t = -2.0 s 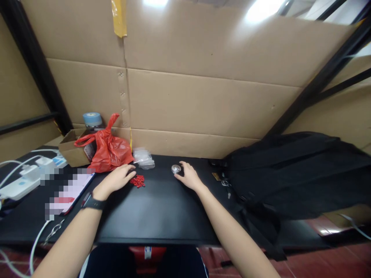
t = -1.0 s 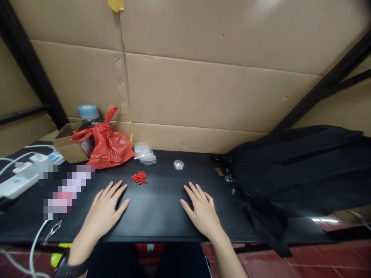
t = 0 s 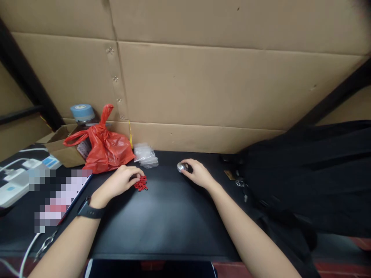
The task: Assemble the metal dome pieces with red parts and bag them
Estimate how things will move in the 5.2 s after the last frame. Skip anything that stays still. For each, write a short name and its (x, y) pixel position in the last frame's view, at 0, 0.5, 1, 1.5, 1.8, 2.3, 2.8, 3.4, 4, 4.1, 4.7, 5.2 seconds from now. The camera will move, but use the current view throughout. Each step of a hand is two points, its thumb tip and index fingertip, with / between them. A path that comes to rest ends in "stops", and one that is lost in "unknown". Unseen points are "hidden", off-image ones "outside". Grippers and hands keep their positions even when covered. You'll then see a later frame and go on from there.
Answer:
shiny metal dome: (182, 167) (181, 168) (169, 176) (164, 179) (164, 178) (164, 178) (164, 182) (169, 194) stops
shiny metal dome: hidden hidden (185, 165) (185, 165) (185, 165) (185, 165) (185, 165) (183, 168) (183, 166) (180, 163) (158, 173) (160, 177)
small red part: hidden (164, 186) (163, 180) (159, 177) (158, 177) (163, 178) (167, 180) (171, 193) (171, 193) (171, 193) hidden hidden
small red part: hidden hidden hidden hidden hidden hidden hidden hidden (151, 172) (154, 174) (153, 175) (160, 177)
left hand: (142, 178)/(144, 178) (157, 185)/(162, 187) (160, 179)/(159, 179) (159, 178)/(162, 177) (159, 179)/(161, 176) (160, 179)/(161, 179) (165, 189)/(166, 176) (146, 188)/(147, 189) (151, 174)/(150, 174) (153, 174)/(152, 174) (157, 175)/(158, 176) (157, 177)/(159, 180)
right hand: (183, 170)/(181, 165) (176, 172)/(176, 166) (171, 181)/(171, 170) (163, 189)/(167, 175) (164, 187)/(168, 178) (165, 181)/(165, 181) (172, 178)/(171, 180) (182, 172)/(181, 165) (182, 168)/(182, 163) (179, 169)/(178, 162) (160, 185)/(160, 173) (164, 179)/(163, 182)

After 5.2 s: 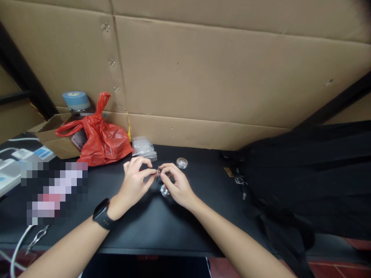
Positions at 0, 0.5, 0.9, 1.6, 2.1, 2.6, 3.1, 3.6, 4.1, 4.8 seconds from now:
shiny metal dome: (165, 190) (165, 190) (167, 190) (164, 176) (174, 166) (180, 169) (183, 190) (176, 183) (167, 174) (164, 173)
shiny metal dome: (158, 173) (159, 180) (157, 176) (162, 176) (172, 166) (178, 169) (182, 190) (174, 183) (165, 174) (164, 173)
small red part: hidden hidden (168, 185) (168, 175) (178, 166) (184, 169) (184, 187) hidden hidden hidden
small red part: (158, 172) (162, 177) (155, 178) (158, 175) (168, 167) hidden hidden hidden hidden hidden
small clear plastic bag: hidden hidden hidden hidden (150, 159) (174, 183) (166, 177) (165, 176) (166, 179) (163, 173)
left hand: (155, 173)/(156, 175) (161, 180)/(163, 178) (155, 175)/(156, 178) (159, 174)/(159, 176) (157, 175)/(156, 165) (168, 205)/(171, 200) (171, 204)/(177, 192) (168, 209)/(177, 198) (164, 207)/(174, 199) (156, 181)/(156, 182)
right hand: (162, 174)/(161, 177) (165, 176)/(165, 179) (168, 187)/(168, 187) (162, 181)/(161, 168) (170, 173)/(170, 161) (179, 174)/(174, 165) (181, 198)/(180, 189) (176, 189)/(173, 182) (170, 175)/(167, 172) (172, 180)/(171, 181)

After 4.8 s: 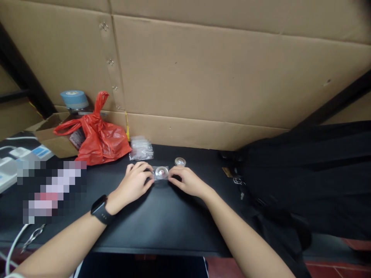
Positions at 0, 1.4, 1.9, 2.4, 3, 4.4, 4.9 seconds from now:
shiny metal dome: (162, 173) (207, 167) (202, 160) (192, 151) stops
shiny metal dome: (161, 173) (207, 167) (202, 160) (192, 151) stops
small clear plastic bag: (161, 173) (207, 167) (201, 160) (192, 152) stops
left hand: (153, 180)/(153, 182) (155, 181)/(158, 173) (152, 179)/(155, 173) (137, 164)/(140, 163) (136, 173)/(137, 171) (137, 168)/(141, 168) (145, 169)/(145, 169)
right hand: (170, 179)/(169, 181) (206, 160)/(205, 156) (208, 166)/(207, 164) (199, 163)/(195, 161) (190, 167)/(188, 161) (177, 164)/(176, 159) (176, 163)/(177, 156)

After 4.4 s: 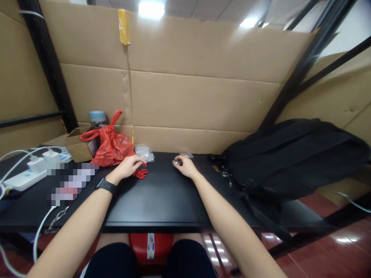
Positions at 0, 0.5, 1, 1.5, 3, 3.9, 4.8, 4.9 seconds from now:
shiny metal dome: (177, 162) (175, 159) (171, 161) (163, 162) (175, 170) (171, 176) stops
small red part: (145, 164) (151, 162) (161, 163) (161, 162) (178, 169) (174, 174) stops
left hand: (144, 163)/(146, 165) (151, 161)/(151, 163) (160, 163)/(160, 164) (161, 161)/(162, 165) (146, 164)/(146, 165) (146, 167)/(145, 169) (147, 161)/(147, 163) (149, 159)/(149, 161)
right hand: (175, 164)/(174, 161) (174, 162)/(174, 157) (168, 165)/(169, 157) (162, 169)/(164, 160) (177, 167)/(179, 169) (175, 161)/(175, 159) stops

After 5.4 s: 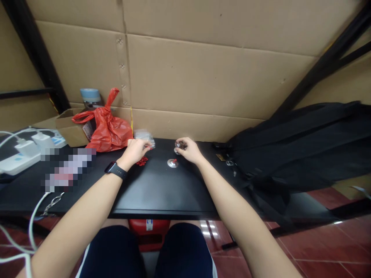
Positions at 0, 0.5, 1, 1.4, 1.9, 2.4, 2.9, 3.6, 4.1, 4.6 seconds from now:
shiny metal dome: (173, 163) (173, 163) (173, 163) (173, 163) (173, 163) (170, 164) (165, 156) (164, 151) (171, 148) (177, 143)
shiny metal dome: (180, 144) (163, 146) (162, 145) (163, 146) (160, 153) (160, 158) (162, 156) (162, 151) (169, 148) (175, 143)
small red part: (174, 161) hidden hidden hidden hidden (172, 161) (168, 156) (168, 152) (174, 148) (180, 144)
small red part: (150, 147) (160, 147) (160, 145) (162, 146) (163, 151) (158, 156) (160, 156) (160, 151) (166, 148) (172, 144)
small clear plastic bag: hidden hidden hidden hidden hidden hidden hidden hidden (142, 137) (154, 140)
left hand: (151, 148)/(152, 147) (160, 147)/(160, 149) (161, 146)/(162, 148) (161, 147)/(161, 148) (166, 155)/(166, 154) (160, 156)/(161, 158) (160, 155)/(160, 156) (160, 149)/(159, 151) (140, 150)/(139, 138) (150, 148)/(149, 149)
right hand: (177, 149)/(177, 143) (162, 153)/(164, 143) (160, 154)/(164, 143) (164, 147)/(163, 150) (165, 149)/(165, 154) (174, 165)/(174, 164) (166, 157)/(167, 157) (163, 156)/(161, 146) (169, 151)/(169, 143) (175, 148)/(175, 139)

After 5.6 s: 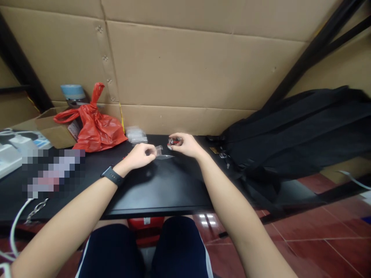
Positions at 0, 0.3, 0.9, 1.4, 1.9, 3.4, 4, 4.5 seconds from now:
shiny metal dome: (173, 141) (173, 142) (172, 142) (172, 150) (167, 153) (159, 151) (159, 149) (161, 151)
shiny metal dome: (171, 141) (171, 142) (171, 142) (170, 151) (165, 153) (159, 151) stops
left hand: (152, 157)/(154, 159) (152, 156)/(152, 157) (158, 169)/(161, 164) (158, 167)/(162, 160) (159, 170)/(164, 162) (154, 153)/(153, 155) (154, 148)/(155, 139) (154, 152)/(156, 148)
right hand: (173, 148)/(169, 139) (173, 149)/(169, 140) (173, 149)/(168, 141) (169, 157)/(169, 153) (166, 159)/(168, 157) (165, 152)/(165, 154) (164, 151)/(166, 151) (161, 155)/(158, 147)

